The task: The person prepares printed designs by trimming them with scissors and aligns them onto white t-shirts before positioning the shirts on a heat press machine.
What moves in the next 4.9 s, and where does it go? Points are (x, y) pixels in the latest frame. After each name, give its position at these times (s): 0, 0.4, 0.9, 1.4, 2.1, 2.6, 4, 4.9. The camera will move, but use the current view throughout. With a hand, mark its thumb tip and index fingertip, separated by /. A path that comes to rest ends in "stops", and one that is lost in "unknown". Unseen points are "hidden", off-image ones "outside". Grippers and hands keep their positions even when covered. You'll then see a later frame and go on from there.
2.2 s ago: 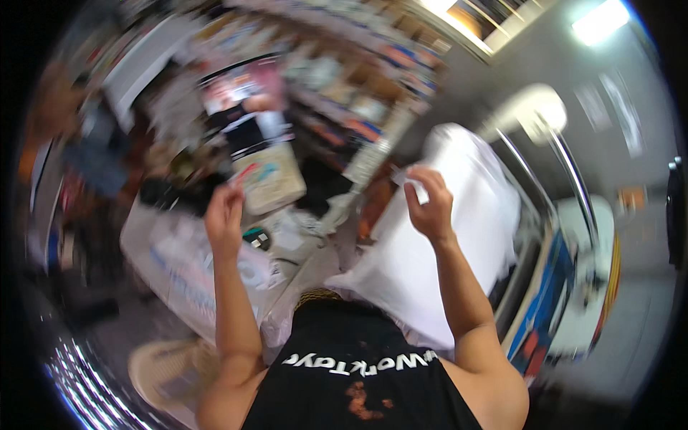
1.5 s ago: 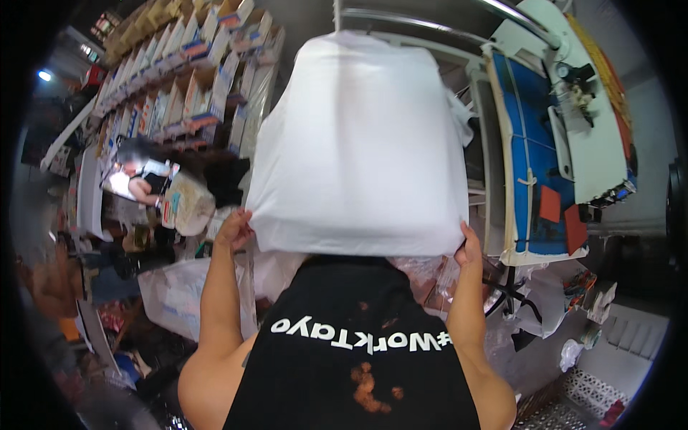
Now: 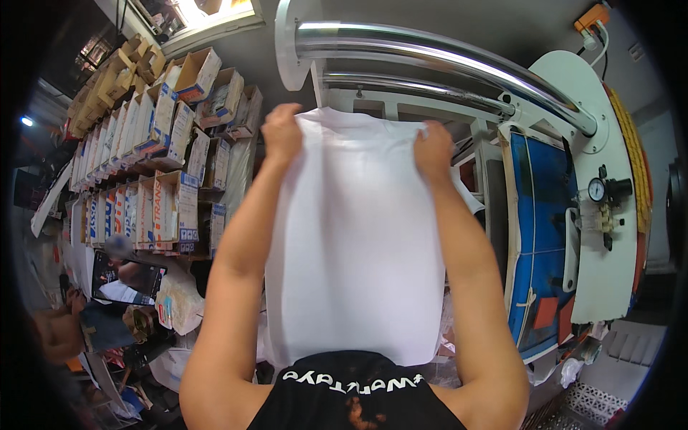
white t-shirt: (357, 234) (359, 213) (358, 227) (358, 236) (356, 239) (360, 233) (357, 225) (359, 251)
left hand: (292, 115)/(296, 108) (290, 112)/(287, 110) (349, 167)/(357, 147) (278, 137)/(274, 141) (342, 150)/(346, 142) (258, 193)/(288, 186) (249, 161)/(263, 159) (266, 297)/(273, 296)
right hand: (420, 132)/(427, 124) (432, 120)/(436, 120) (371, 171)/(377, 153) (442, 141)/(445, 147) (371, 147)/(380, 139) (460, 205)/(431, 203) (469, 191)/(463, 192) (437, 308)/(426, 305)

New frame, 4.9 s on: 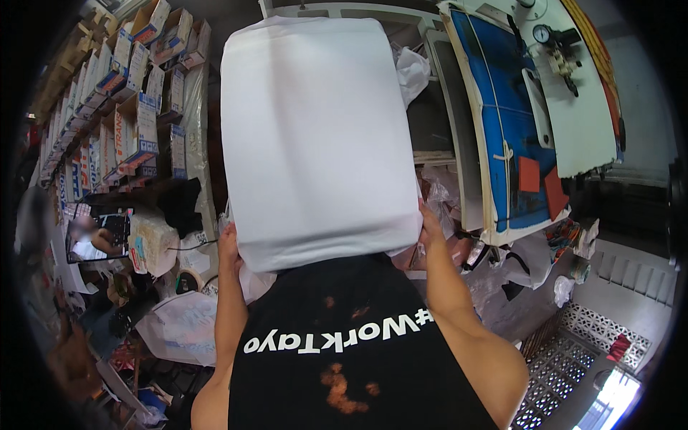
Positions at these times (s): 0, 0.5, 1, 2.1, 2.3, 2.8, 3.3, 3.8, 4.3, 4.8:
white t-shirt: (320, 142) (317, 152) (329, 135) (327, 156) stops
"City Lights" printed transfer film: (185, 328) (185, 328) (185, 328) (270, 211) (275, 195) (296, 154) (297, 164) (298, 169) (298, 177) (298, 188)
black-handled scissors: hidden hidden hidden hidden (645, 167) (401, 238) (375, 242) (377, 244) (378, 234) (377, 196)
left hand: (238, 223)/(246, 221) (207, 233)/(213, 231) (252, 212)/(252, 206) (290, 178)/(288, 171) (317, 196)/(306, 171) (354, 212)/(355, 191) (357, 214)/(358, 199) (358, 212)/(365, 206) (363, 221)/(370, 215) (362, 233)/(372, 228)
right hand: (417, 200)/(405, 201) (448, 206)/(443, 201) (428, 188)/(427, 185) (623, 118)/(625, 109) (642, 169)/(650, 161) (398, 257)/(394, 240) (371, 256)/(370, 241) (374, 255)/(371, 243) (374, 241)/(372, 231) (376, 209)/(370, 199)

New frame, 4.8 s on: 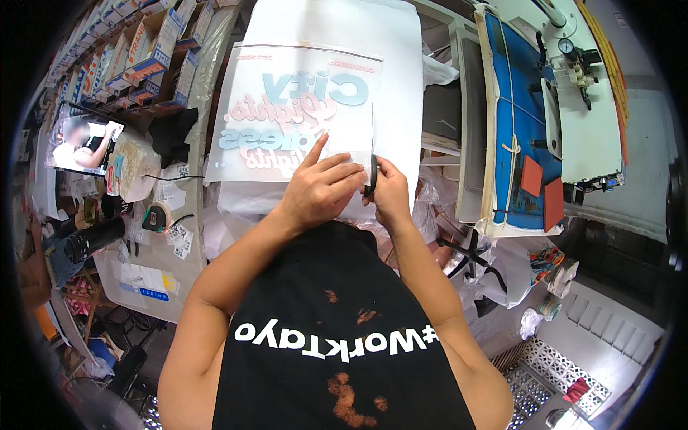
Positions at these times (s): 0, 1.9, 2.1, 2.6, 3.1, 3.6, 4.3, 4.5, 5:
"City Lights" printed transfer film: (296, 115) (301, 85) (302, 88) (302, 88) (303, 89) (300, 95) (295, 108) (296, 112) (291, 120)
black-handled scissors: (373, 156) (365, 197) (355, 191) (356, 189) (355, 195) (361, 174) (365, 143) (367, 135) (369, 122)
left hand: (351, 181)/(362, 177) (300, 123)/(309, 97) (345, 151)/(351, 137) unknown
right hand: (370, 167)/(364, 158) (360, 209)/(355, 198) (352, 198)/(350, 190) (350, 198)/(349, 189) (349, 204)/(350, 193) (356, 180)/(353, 175) (362, 151)/(356, 145) (362, 144)/(356, 139) (365, 129)/(358, 127)

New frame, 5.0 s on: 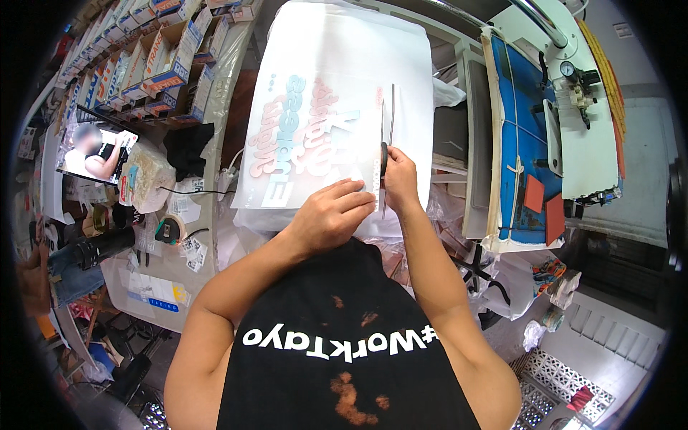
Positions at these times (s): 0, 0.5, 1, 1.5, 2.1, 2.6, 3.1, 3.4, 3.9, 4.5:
"City Lights" printed transfer film: (312, 142) (311, 144) (306, 122) (311, 105) (308, 111) (309, 110) (310, 117) (310, 124) (311, 135) (307, 143)
black-handled scissors: (384, 145) (385, 135) (460, 143) (369, 213) (363, 213) (363, 214) (370, 192) (376, 174) (379, 162) (405, 150)
left hand: (360, 212)/(369, 205) (359, 212)/(366, 208) (319, 150)/(301, 122) (353, 170)/(360, 142) (355, 173)/(361, 151) (356, 172)/(359, 157) (361, 179)/(365, 179) (363, 181)/(368, 178) (364, 195)/(370, 192) (354, 218)/(356, 192)
right hand: (380, 152)/(373, 149) (381, 137)/(374, 139) (449, 157)/(452, 146) (366, 222)/(362, 212) (358, 223)/(358, 210) (357, 224)/(358, 213) (364, 198)/(361, 194) (371, 183)/(366, 181) (376, 171)/(372, 165) (403, 150)/(401, 143)

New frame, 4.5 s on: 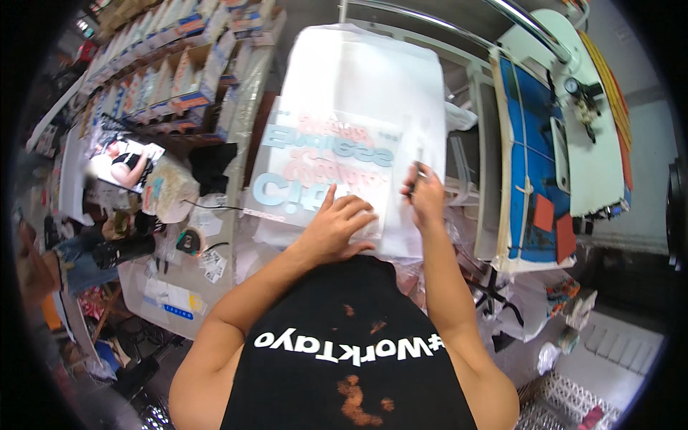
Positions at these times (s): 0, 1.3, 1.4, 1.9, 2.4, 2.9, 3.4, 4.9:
"City Lights" printed transfer film: (323, 167) (341, 130) (341, 130) (345, 138) (343, 147) (344, 155) (335, 150) (332, 119)
black-handled scissors: (416, 172) (386, 231) (385, 232) (390, 213) (396, 199) (398, 181) (399, 156) hidden
left hand: (367, 237)/(369, 213) (377, 196)/(382, 188) (377, 194)/(383, 189) (380, 199)/(388, 195) (384, 209)/(390, 201) (378, 216)/(385, 211) (366, 207)/(373, 204) (322, 167)/(311, 139)
right hand: (413, 172)/(412, 166) (381, 240)/(383, 227) (379, 241)/(381, 228) (386, 220)/(382, 213) (394, 204)/(387, 195) (396, 190)/(391, 179) (394, 157)/(391, 154) (508, 142)/(510, 139)

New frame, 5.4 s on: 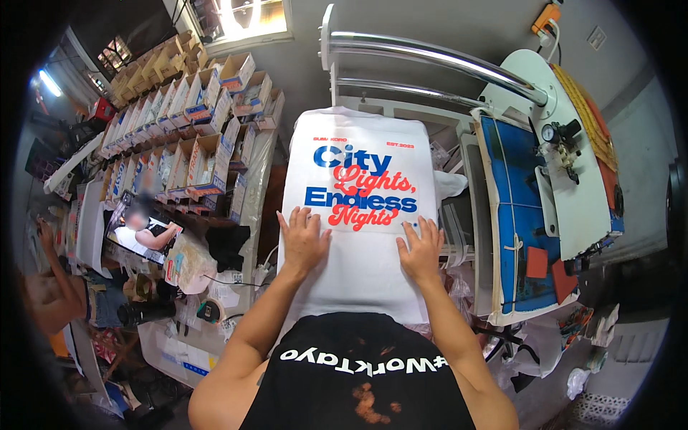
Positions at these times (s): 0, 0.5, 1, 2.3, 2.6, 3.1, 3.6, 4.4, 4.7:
left hand: (330, 233)/(320, 215) (316, 240)/(312, 219) (318, 240)/(313, 220) (318, 241)/(314, 220) (318, 241)/(314, 222) (284, 177)/(299, 189) (248, 167)/(253, 161) (237, 174)/(240, 168) (245, 172)/(250, 167)
right hand: (401, 241)/(409, 224) (401, 241)/(408, 223) (402, 241)/(411, 224) (401, 241)/(411, 224) (402, 241)/(412, 224) (445, 192)/(429, 207) (463, 181)/(450, 175) (472, 178)/(464, 171) (464, 176)/(457, 172)

